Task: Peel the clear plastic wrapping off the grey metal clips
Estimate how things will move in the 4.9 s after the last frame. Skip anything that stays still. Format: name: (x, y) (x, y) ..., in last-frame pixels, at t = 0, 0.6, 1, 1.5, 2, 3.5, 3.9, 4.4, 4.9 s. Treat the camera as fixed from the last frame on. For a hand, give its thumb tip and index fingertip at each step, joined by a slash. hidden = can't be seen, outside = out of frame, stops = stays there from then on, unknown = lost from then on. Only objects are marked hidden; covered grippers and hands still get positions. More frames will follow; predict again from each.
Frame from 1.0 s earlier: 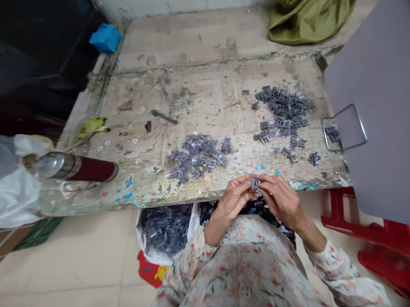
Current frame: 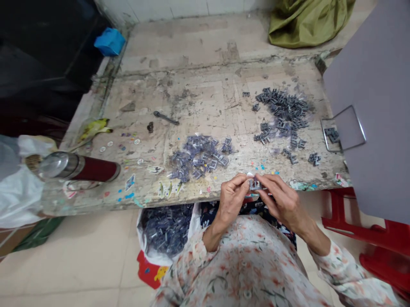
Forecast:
grey clip with clear cover: (254, 183) (255, 183) (254, 183) (256, 172) (255, 175) hidden hidden hidden hidden
small grey clip: (293, 159) (293, 159) (293, 159) (293, 159) (293, 159) (297, 160) (290, 174) (284, 174) (281, 171)
left hand: (253, 181)/(257, 180) (256, 182)/(259, 185) (255, 184)/(259, 191) (255, 174)/(259, 174) (252, 179)/(258, 175) (262, 177)/(263, 178) stops
right hand: (262, 192)/(256, 175) (263, 192)/(255, 177) (260, 191)/(253, 179) (264, 177)/(257, 171) (260, 178)/(257, 177) (295, 160)/(296, 157) (291, 176)/(288, 171) (288, 175)/(287, 172) (284, 174)/(279, 171)

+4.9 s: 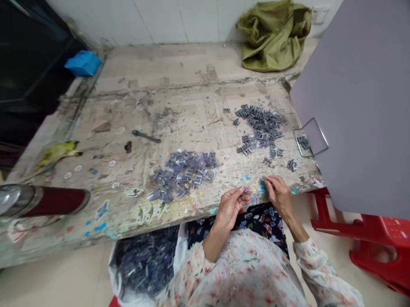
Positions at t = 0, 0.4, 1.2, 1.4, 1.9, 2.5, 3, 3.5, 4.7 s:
small grey clip: (263, 181) (267, 183) (369, 232) (324, 209) (274, 190) (263, 188) (259, 190) (260, 189) (249, 185)
clear plastic cover: (245, 191) (263, 191) (338, 241) (313, 218) (269, 187) (261, 187) (258, 189) (260, 189) (249, 185)
left hand: (246, 188)/(248, 191) (269, 195)/(264, 193) (350, 248)/(338, 242) (317, 220)/(312, 220) (269, 186)/(267, 188) (263, 188)/(266, 197) (260, 190)/(264, 196) (257, 192)/(263, 190) (246, 186)/(251, 184)
right hand: (267, 184)/(262, 181) (268, 187)/(262, 184) (360, 236)/(340, 221) (321, 208)/(312, 202) (279, 200)/(275, 192) (267, 200)/(265, 191) (263, 202)/(258, 193) (263, 198)/(262, 185) (256, 187)/(251, 182)

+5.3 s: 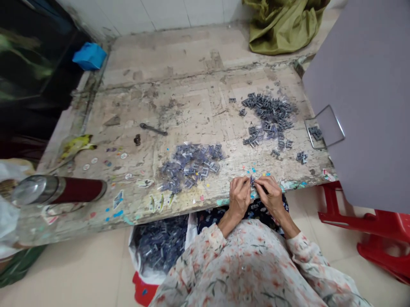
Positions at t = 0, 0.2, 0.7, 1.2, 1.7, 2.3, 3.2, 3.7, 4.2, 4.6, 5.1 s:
small grey clip: (252, 182) (251, 181) (228, 172) hidden hidden hidden hidden hidden hidden hidden hidden
small grey clip: hidden hidden hidden (254, 145) (265, 173) (267, 175) (265, 175) (266, 173) (263, 180) stops
clear plastic cover: (252, 182) (251, 181) (228, 172) hidden hidden hidden hidden hidden hidden hidden hidden
left hand: (249, 186)/(254, 180) (249, 186)/(254, 180) (225, 175)/(229, 169) (182, 158)/(182, 149) (254, 161)/(257, 159) (257, 145)/(258, 152) (263, 175)/(263, 177) (265, 178)/(265, 180) (265, 178)/(267, 178) (263, 181)/(269, 178) (258, 182)/(266, 179)
right hand: (257, 185)/(253, 183) (257, 184)/(253, 184) (260, 171)/(256, 171) (254, 149)/(252, 147) (263, 173)/(266, 173) (268, 176)/(267, 175) (269, 177)/(264, 176) (270, 177)/(266, 174) (270, 193)/(266, 182) (267, 190)/(264, 181) (263, 187)/(262, 175)

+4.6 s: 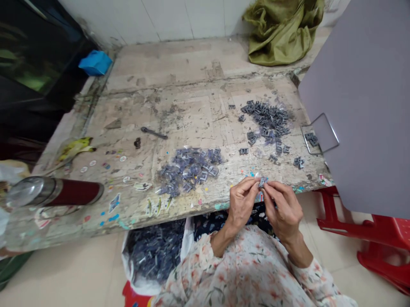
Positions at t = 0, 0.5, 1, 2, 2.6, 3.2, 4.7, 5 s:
small grey clip: (262, 182) (260, 183) (258, 181) (250, 183) (197, 154) hidden hidden hidden
small grey clip: hidden hidden hidden hidden hidden (271, 171) (267, 176) (265, 179)
left hand: (261, 184)/(267, 182) (257, 186)/(264, 182) (255, 187)/(261, 183) (248, 189)/(253, 181) (202, 159)/(201, 152) (253, 159)/(256, 154) (267, 174)/(264, 180) (267, 175)/(263, 181)
right hand: (266, 194)/(262, 184) (261, 191)/(260, 179) (261, 188)/(259, 183) (255, 187)/(251, 185) (248, 153)/(243, 148) (269, 173)/(269, 168) (268, 179)/(266, 179) (267, 180)/(265, 180)

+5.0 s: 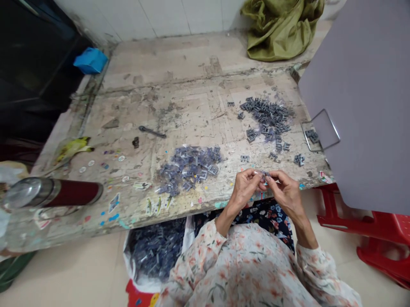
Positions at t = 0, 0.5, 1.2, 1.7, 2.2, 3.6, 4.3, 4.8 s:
small grey clip: (265, 177) (262, 176) (260, 176) (259, 177) (257, 181) (253, 178) (248, 183) (200, 155)
left hand: (267, 173)/(263, 179) (263, 174)/(263, 179) (262, 175)/(264, 180) (262, 177)/(264, 181) (258, 181)/(261, 183) (250, 178)/(254, 178) (245, 187)/(250, 183) (206, 158)/(205, 151)
right hand: (267, 178)/(264, 177) (268, 185)/(262, 178) (264, 187)/(258, 177) (263, 189)/(257, 180) (260, 188)/(256, 172) (260, 182)/(253, 176) (252, 187)/(248, 186) (246, 160)/(242, 157)

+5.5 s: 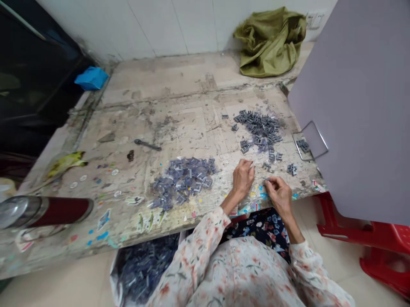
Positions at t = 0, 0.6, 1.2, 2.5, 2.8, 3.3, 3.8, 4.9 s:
small grey clip: (266, 182) (262, 185) (250, 187) (246, 190) (247, 190) (247, 189) (247, 189) (250, 197)
left hand: (253, 167)/(257, 165) (252, 168)/(253, 169) (251, 186)/(255, 188) (249, 188)/(250, 188) (249, 189)/(251, 187) (250, 190)/(256, 190) (248, 193)/(254, 189) (251, 194)/(251, 198)
right hand: (266, 181)/(267, 181) (267, 190)/(260, 184) (257, 196)/(251, 188) (255, 200)/(247, 191) (254, 200)/(249, 193) (253, 200)/(248, 191) (252, 200)/(249, 193) (257, 198)/(254, 196)

